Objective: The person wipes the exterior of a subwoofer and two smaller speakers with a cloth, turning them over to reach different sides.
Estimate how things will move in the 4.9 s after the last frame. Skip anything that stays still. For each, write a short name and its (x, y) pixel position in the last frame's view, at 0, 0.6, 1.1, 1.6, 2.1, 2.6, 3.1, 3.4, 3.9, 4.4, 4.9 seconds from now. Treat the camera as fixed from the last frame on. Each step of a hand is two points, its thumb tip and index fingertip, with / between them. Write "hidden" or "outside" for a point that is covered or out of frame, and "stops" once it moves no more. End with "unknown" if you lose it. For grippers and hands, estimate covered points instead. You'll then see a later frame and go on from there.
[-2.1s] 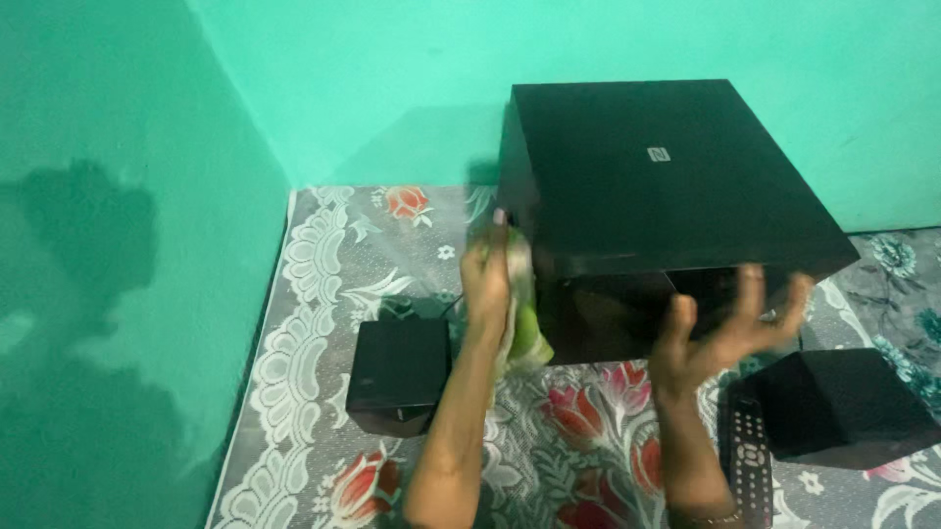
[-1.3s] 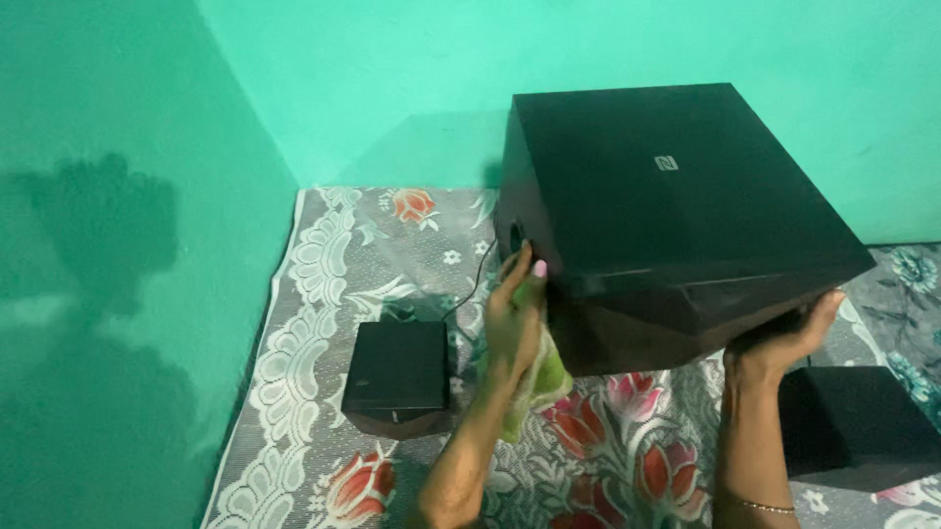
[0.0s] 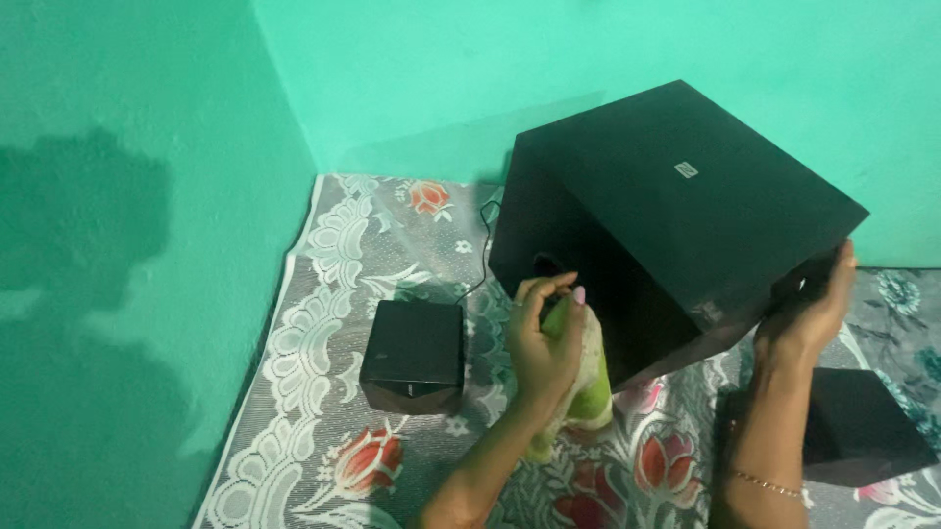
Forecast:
green and white cloth: (582, 375) (602, 384) (588, 375) (626, 327) (676, 210) (583, 170) (572, 161) (596, 167) (625, 194) (687, 256) (752, 308)
left hand: (580, 297)/(573, 280) (592, 283)/(591, 259) (524, 283)/(532, 254) (625, 341)/(614, 293) (539, 273)/(535, 246) (505, 225)/(492, 189) (515, 207)/(494, 170) (515, 198)/(498, 163) (529, 209)/(504, 178) (554, 251)/(515, 224) (547, 258)/(511, 230)
right hand: (851, 265)/(838, 231) (632, 365)/(672, 304) (610, 355)/(580, 323) (628, 294)/(598, 238) (675, 167)/(611, 149) (566, 135)/(502, 127) (537, 149)/(503, 150) (555, 183)/(527, 174) (579, 214)/(544, 203) (619, 286)/(611, 278) (702, 344)/(726, 349)

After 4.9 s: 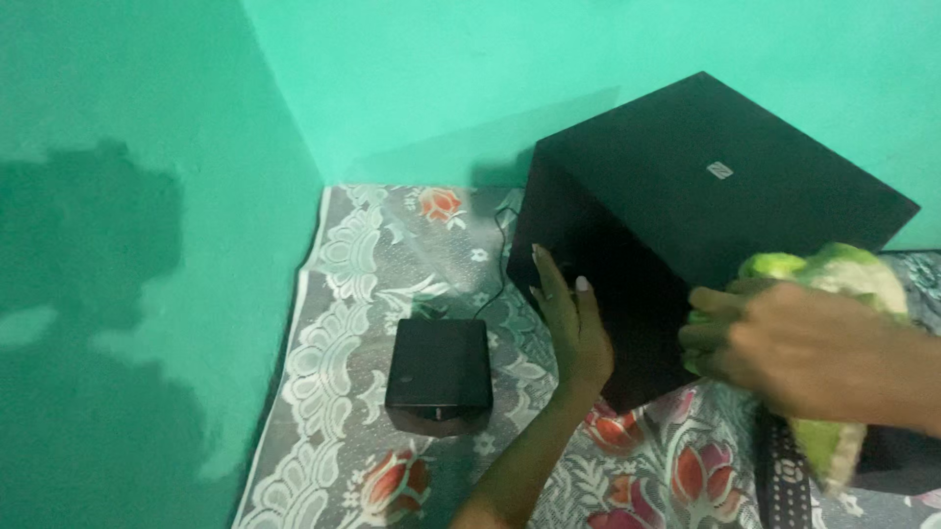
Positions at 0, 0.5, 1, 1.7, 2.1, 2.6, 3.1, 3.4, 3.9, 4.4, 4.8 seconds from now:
green and white cloth: (816, 331) (634, 218) (629, 172) (662, 200) (695, 223) (748, 263) (797, 313) (679, 383) (554, 332) (557, 270) (556, 270)
left hand: (582, 283)/(539, 251) (561, 280)/(527, 251) (555, 278)/(523, 251) (559, 278)/(527, 248) (574, 284)/(544, 252) (590, 295)/(555, 257) (595, 307)/(565, 271) (584, 340)/(610, 309) (530, 314)/(524, 293) (537, 234)/(521, 208) (535, 234)/(522, 185)
right hand: (759, 371)/(787, 376) (595, 221)/(555, 205) (553, 208)/(568, 188) (590, 249)/(593, 232) (614, 276)/(612, 266) (653, 317)/(661, 308) (702, 385)/(703, 351) (673, 370)/(660, 338) (600, 408)/(624, 324) (749, 302)/(733, 278) (731, 301)/(715, 283)

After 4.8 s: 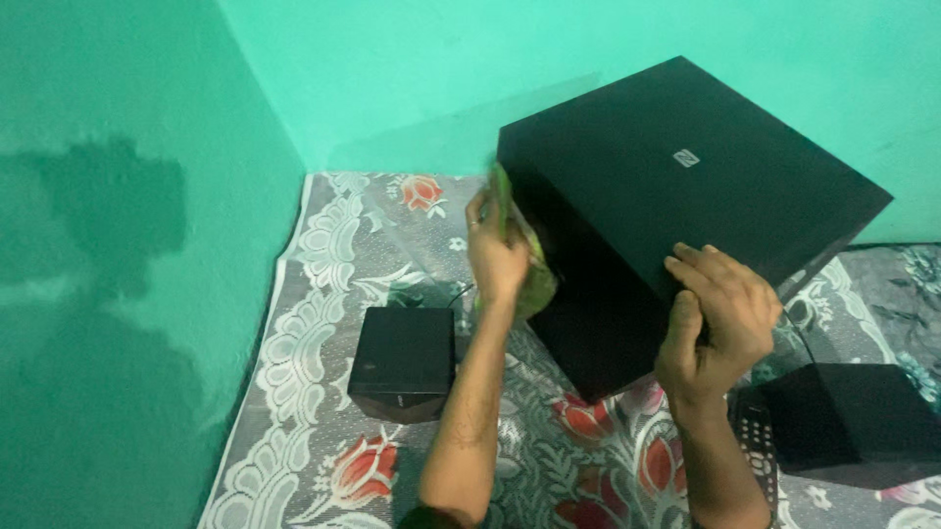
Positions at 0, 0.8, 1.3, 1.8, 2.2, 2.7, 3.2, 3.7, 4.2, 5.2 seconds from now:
green and white cloth: (525, 257) (574, 315) (598, 344) (572, 357) (538, 299) (533, 290) (549, 305) (580, 323) (597, 338) (527, 293)
left hand: (506, 221)/(490, 171) (557, 276)/(551, 233) (602, 337)/(581, 277) (633, 380)/(632, 331) (511, 255)/(499, 225) (504, 247)/(496, 211) (524, 264)/(513, 227) (571, 305)/(556, 260) (609, 354)/(597, 302) (502, 242)/(502, 225)
right hand: (682, 287)/(669, 269) (688, 297)/(672, 271) (695, 302)/(673, 269) (699, 305)/(671, 273) (697, 306)/(672, 272) (691, 305)/(667, 270) (688, 298)/(666, 265) (688, 288)/(662, 266) (687, 297)/(665, 265) (687, 299)/(670, 273)

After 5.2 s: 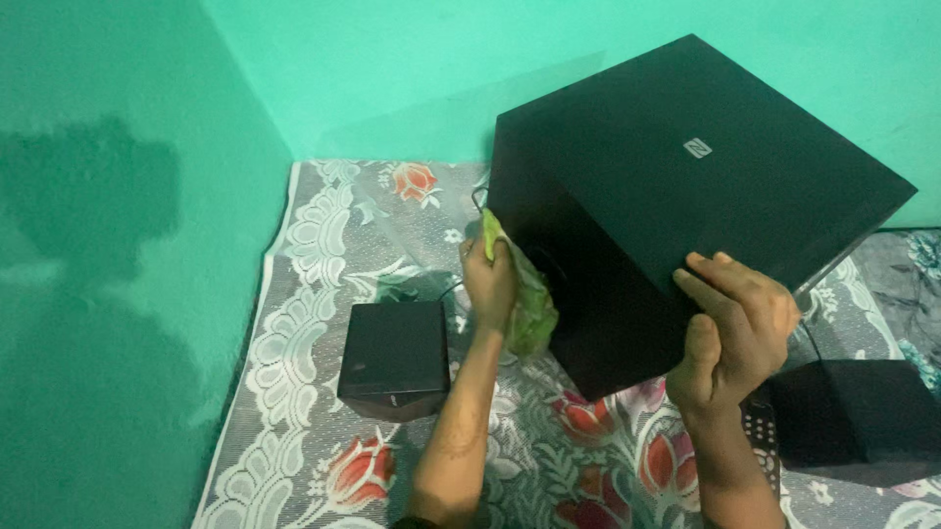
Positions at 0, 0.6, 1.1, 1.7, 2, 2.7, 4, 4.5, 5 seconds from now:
green and white cloth: (526, 294) (562, 324) (601, 364) (594, 389) (549, 333) (559, 343) (508, 319) (564, 344) (563, 328)
left hand: (500, 241)/(499, 222) (547, 286)/(532, 235) (600, 344)/(577, 283) (617, 405)/(617, 386) (526, 280)/(536, 266) (551, 286)/(563, 280) (528, 320)/(546, 266) (527, 315)/(526, 272) (545, 298)/(540, 249)
right hand: (702, 311)/(681, 280) (699, 307)/(678, 278) (716, 321)/(689, 282) (721, 323)/(691, 284) (711, 318)/(688, 285) (706, 311)/(686, 280) (705, 306)/(685, 275) (711, 308)/(689, 279) (711, 314)/(689, 282)

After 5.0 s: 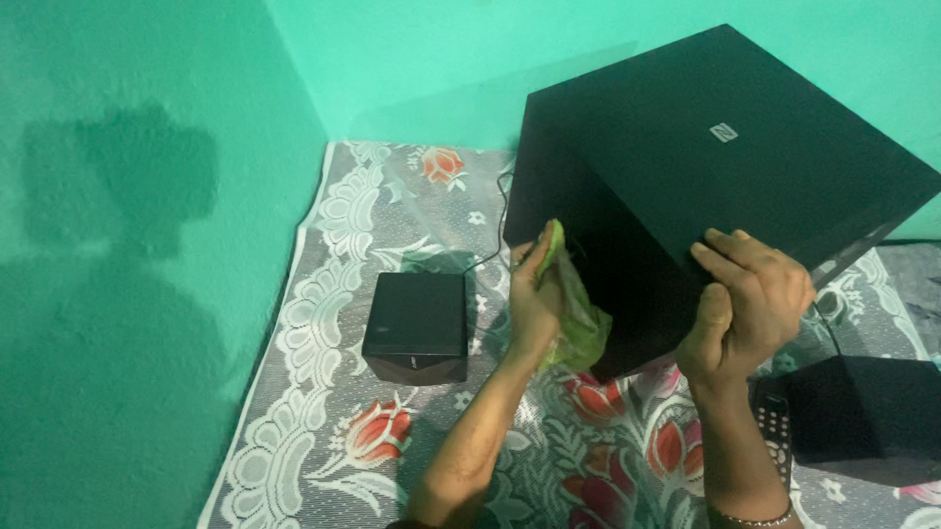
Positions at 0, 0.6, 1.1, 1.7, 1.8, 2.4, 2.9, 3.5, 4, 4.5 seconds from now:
green and white cloth: (573, 306) (581, 318) (584, 343) (549, 294) (549, 295) (574, 334) (556, 304) (546, 291) (581, 339) (597, 356)
left hand: (558, 276)/(556, 227) (575, 313)/(586, 259) (572, 325)/(568, 276) (539, 269)/(540, 221) (542, 270)/(539, 223) (564, 316)/(558, 268) (525, 265)/(512, 236) (523, 254)/(512, 212) (571, 310)/(554, 263) (621, 353)/(587, 298)

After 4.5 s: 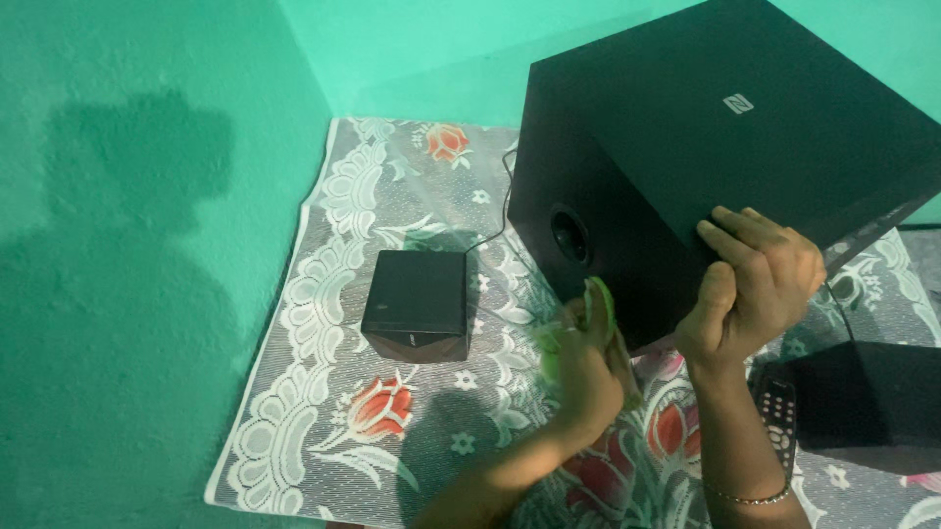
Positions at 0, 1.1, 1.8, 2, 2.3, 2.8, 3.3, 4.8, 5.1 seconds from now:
green and white cloth: (600, 341) (554, 285) (571, 307) (583, 325) (599, 350) (615, 375) (595, 368) (593, 349) (602, 357)
left hand: (625, 339)/(592, 282) (526, 241)/(506, 215) (547, 266)/(532, 224) (563, 282)/(546, 238) (586, 312)/(566, 259) (626, 348)/(603, 296) (640, 370)/(652, 335) (580, 304)/(553, 252) (597, 324)/(577, 270)

